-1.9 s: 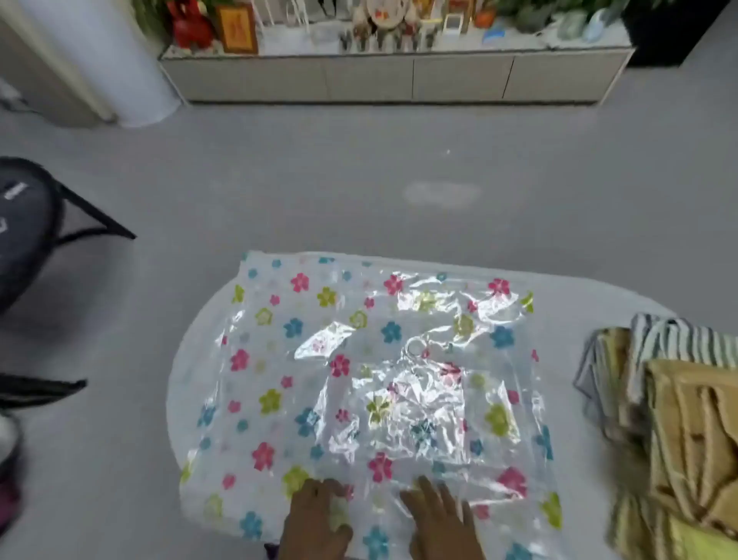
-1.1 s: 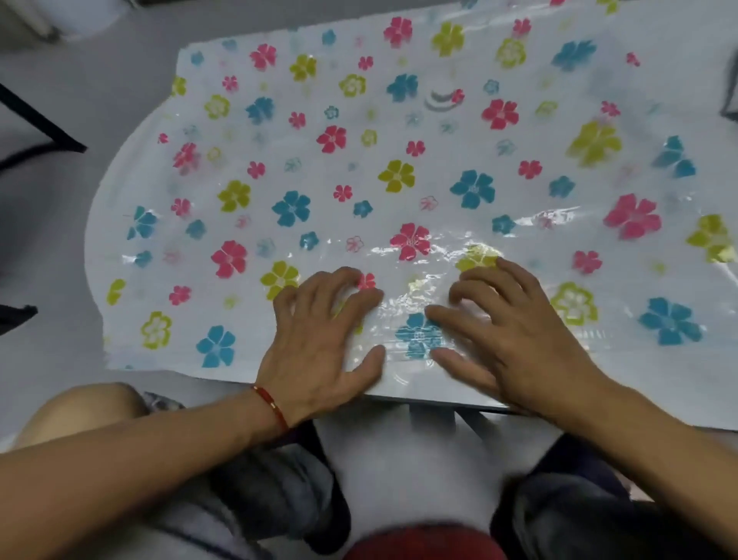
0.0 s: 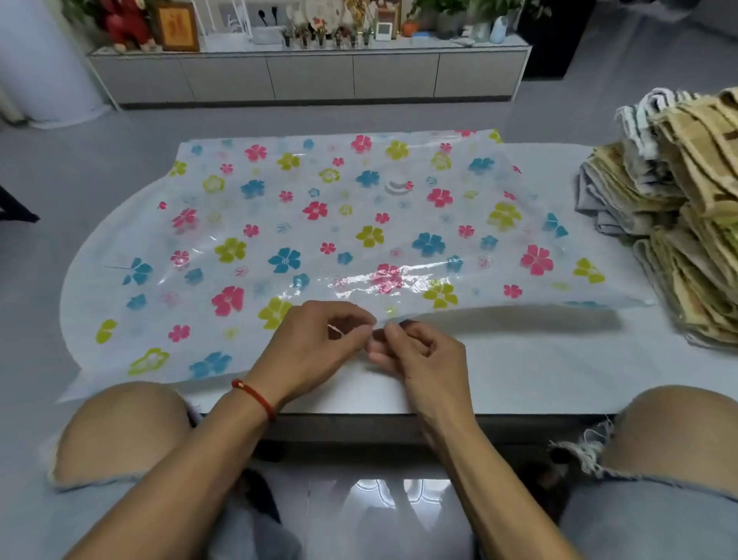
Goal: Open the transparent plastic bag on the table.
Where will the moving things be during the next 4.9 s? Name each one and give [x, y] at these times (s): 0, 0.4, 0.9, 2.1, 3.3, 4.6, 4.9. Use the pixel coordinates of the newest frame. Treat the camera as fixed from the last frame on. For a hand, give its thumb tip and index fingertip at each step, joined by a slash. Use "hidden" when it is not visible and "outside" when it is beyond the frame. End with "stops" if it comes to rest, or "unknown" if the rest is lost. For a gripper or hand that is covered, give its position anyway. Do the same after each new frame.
transparent flower-print plastic bag: [352, 237] [351, 240] [358, 239] [362, 238] [356, 243] [354, 253] [373, 253]
left hand: [369, 323]/[376, 321] [370, 324]/[372, 327] [378, 323]/[379, 322] [385, 349]/[398, 318] [370, 352]/[348, 274] [306, 283]/[326, 276] [305, 350]/[329, 320]
right hand: [391, 323]/[379, 331] [384, 331]/[379, 340] [391, 329]/[378, 344] [397, 351]/[404, 372] [490, 357]/[511, 332] [347, 377]/[340, 365] [350, 376]/[347, 376]

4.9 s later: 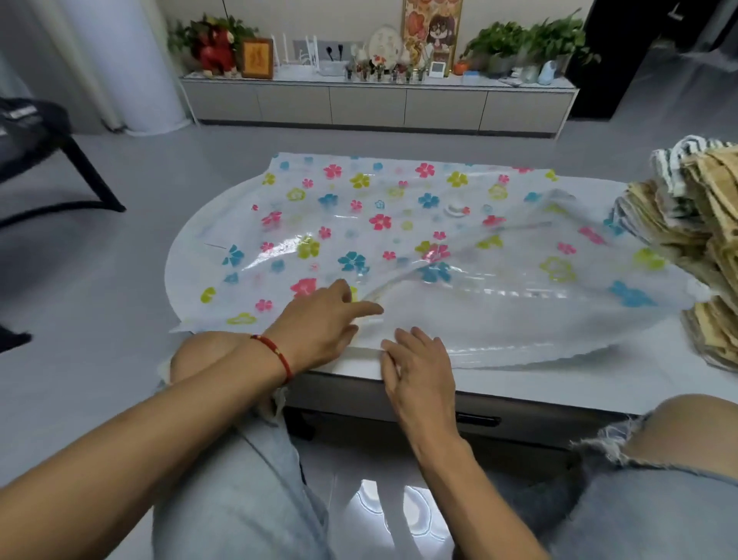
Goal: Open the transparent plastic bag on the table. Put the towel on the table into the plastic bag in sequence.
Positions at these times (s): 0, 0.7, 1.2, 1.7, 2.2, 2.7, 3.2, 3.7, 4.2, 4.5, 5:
transparent flower-print plastic bag: [421, 254] [428, 256] [426, 253] [437, 252] [406, 249] [364, 241] [430, 236] [424, 238] [374, 225] [413, 215] [427, 222]
tan towel with brown dotted trim: [717, 191] [717, 191] [717, 191] [717, 191] [717, 191] [717, 191] outside outside [508, 254] [486, 206] [483, 197]
left hand: [357, 326]/[379, 305] [314, 282]/[334, 282] [286, 298]/[313, 296] [243, 179]/[264, 174] [397, 285]/[425, 257] [432, 243]/[443, 183] [460, 231]/[469, 167] [458, 228]/[465, 165] [460, 178]/[475, 108] [471, 158]/[495, 87] [461, 186]/[492, 114]
right hand: [390, 355]/[387, 355] [342, 343]/[346, 356] [316, 316]/[315, 322] [323, 370]/[325, 369] [406, 320]/[432, 286] [600, 236]/[586, 241] outside outside [520, 230]/[497, 201] [494, 210]/[503, 203] [499, 206]/[507, 188]

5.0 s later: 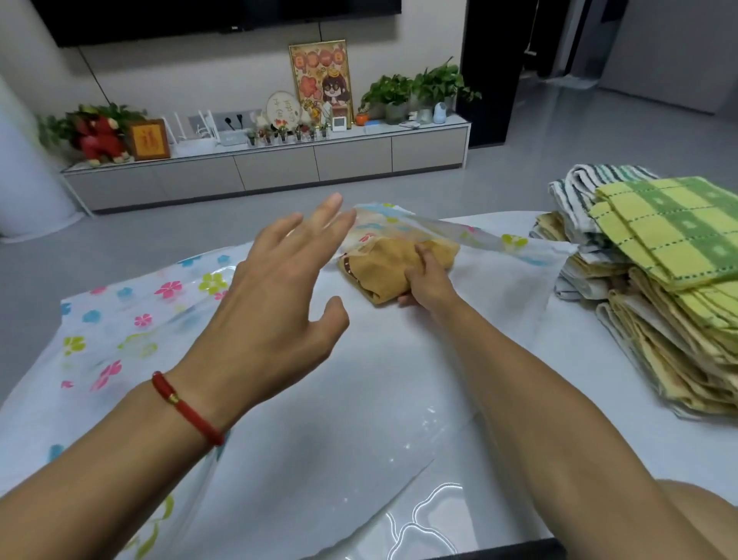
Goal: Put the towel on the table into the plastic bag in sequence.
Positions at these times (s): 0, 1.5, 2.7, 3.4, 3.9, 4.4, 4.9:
transparent flower-print plastic bag: [300, 364] [241, 414] [252, 391] [259, 409] [323, 387] [251, 412] [253, 411]
green and yellow checked towel: [680, 227] [661, 408] [290, 309] [285, 328] stops
green and yellow checked towel: [706, 303] [706, 303] [706, 303] [706, 303] [737, 284] outside [368, 393]
left hand: [338, 300]/[351, 207] [314, 418]/[325, 365] [216, 369]/[224, 251] [329, 401]/[328, 289] [339, 402]/[341, 295] [333, 408]/[328, 306] [234, 542]/[232, 437]
right hand: [415, 270]/[420, 247] [656, 374]/[605, 332] [292, 317]/[311, 302] [681, 303]/[655, 295] outside outside [380, 372]/[345, 330]

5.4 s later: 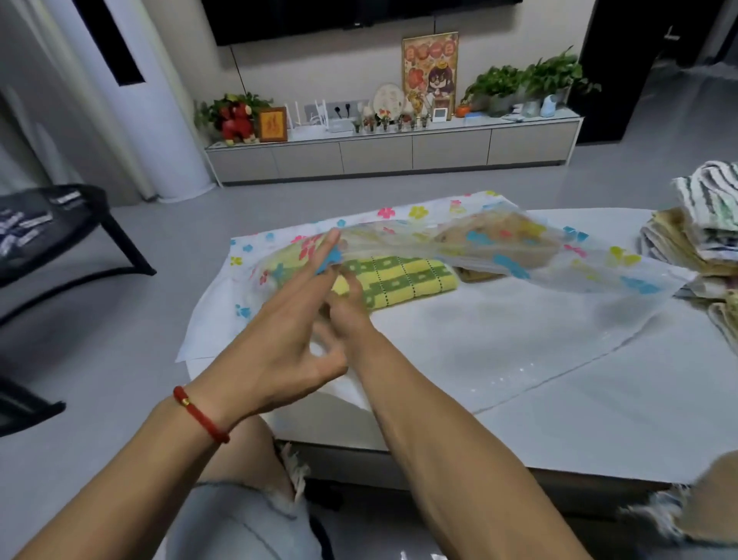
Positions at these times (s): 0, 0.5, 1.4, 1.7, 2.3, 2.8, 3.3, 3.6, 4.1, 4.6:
transparent flower-print plastic bag: [415, 300] [421, 303] [399, 318] [415, 312] [435, 321] [425, 317] [431, 290] [432, 298] [439, 308] [455, 309]
green and yellow checked towel: [288, 271] [282, 294] [306, 298] stops
yellow towel with orange lettering: outside outside outside outside outside [571, 318] [501, 235] [501, 238] [496, 244] [496, 244]
left hand: [344, 343]/[360, 272] [330, 353]/[348, 266] [458, 359]/[455, 318] [518, 368]/[523, 325] [542, 309]/[552, 255] [524, 260]/[554, 174] [519, 238]/[547, 154] [524, 248]/[547, 172] [559, 275]/[576, 217] [562, 282]/[582, 225]
right hand: [310, 299]/[331, 269] [306, 331]/[309, 306] [709, 354]/[677, 351] outside outside [577, 304]/[553, 260] [504, 248]/[513, 231] [510, 250]/[517, 230] outside outside

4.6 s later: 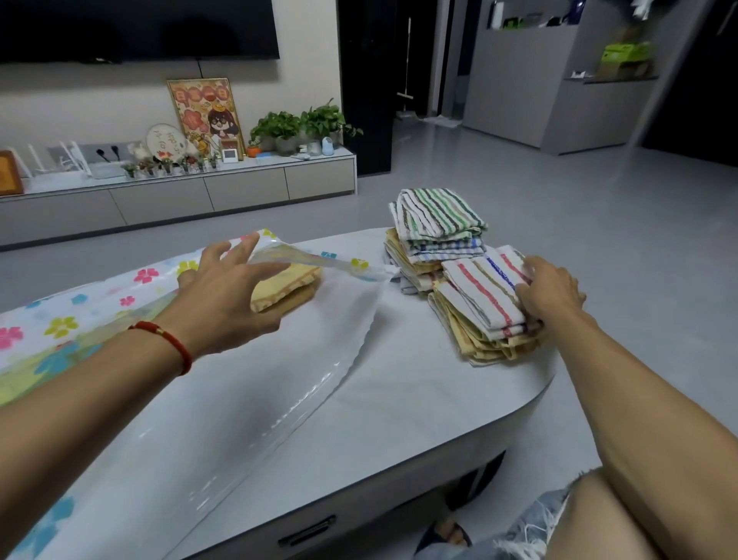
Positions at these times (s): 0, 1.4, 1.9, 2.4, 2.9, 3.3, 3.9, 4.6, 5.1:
transparent flower-print plastic bag: [173, 375] [92, 401] [77, 403] [84, 412] [156, 382] [144, 395] [60, 431] [33, 399] [20, 393]
white towel with red and blue stripes: [490, 289] [166, 318] [163, 311] [98, 336] stops
yellow towel with orange lettering: hidden [465, 304] [465, 304] [465, 304] [493, 303] [494, 316] [181, 400] outside [42, 349]
left hand: [282, 315]/[290, 259] [96, 330]/[103, 236] [113, 339]/[130, 265] [225, 353]/[227, 300] [272, 347]/[267, 297] [261, 353]/[260, 302] [103, 476]/[91, 384] outside outside
right hand: [523, 285]/[525, 265] [153, 351]/[156, 337] [159, 354]/[179, 330] [412, 327]/[399, 331] [518, 298]/[521, 273] [499, 317]/[478, 280] [195, 367]/[182, 330] outside/[23, 303] outside/[39, 323]

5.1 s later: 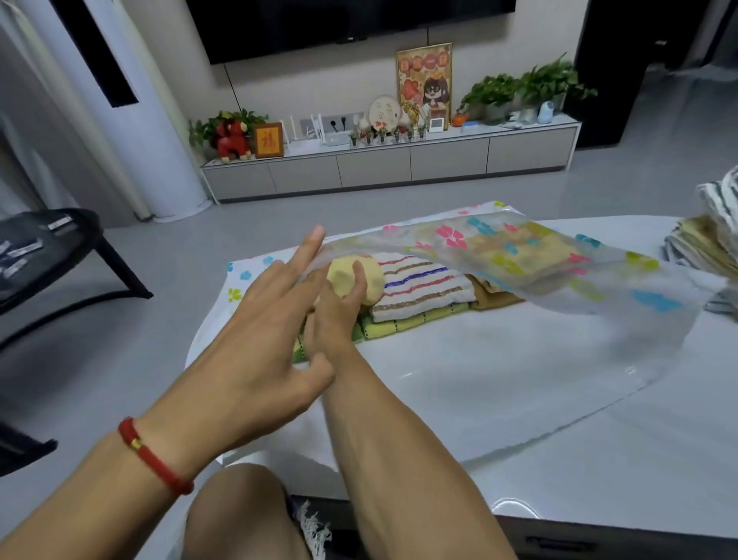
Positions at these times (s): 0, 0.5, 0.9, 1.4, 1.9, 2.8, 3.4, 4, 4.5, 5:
transparent flower-print plastic bag: [432, 329] [444, 341] [404, 359] [446, 344] [470, 350] [430, 360] [451, 346] [429, 354] [453, 354] [471, 344]
yellow towel with orange lettering: [346, 283] [330, 307] [308, 310] stops
yellow towel with orange lettering: outside outside outside outside outside [611, 308] [550, 309] [560, 325] [598, 332] [598, 332]
left hand: [331, 354]/[362, 258] [341, 348]/[343, 263] [480, 346]/[478, 291] [563, 373]/[564, 326] [585, 314]/[595, 244] [601, 259]/[584, 192] [603, 292]/[613, 229] [585, 291]/[597, 219] [608, 327]/[625, 272] [604, 327]/[617, 275]
right hand: [319, 279]/[348, 261] [321, 338]/[322, 315] [575, 409]/[547, 405] outside outside [607, 326]/[598, 297] [526, 305]/[557, 279] [567, 328]/[587, 292] outside outside

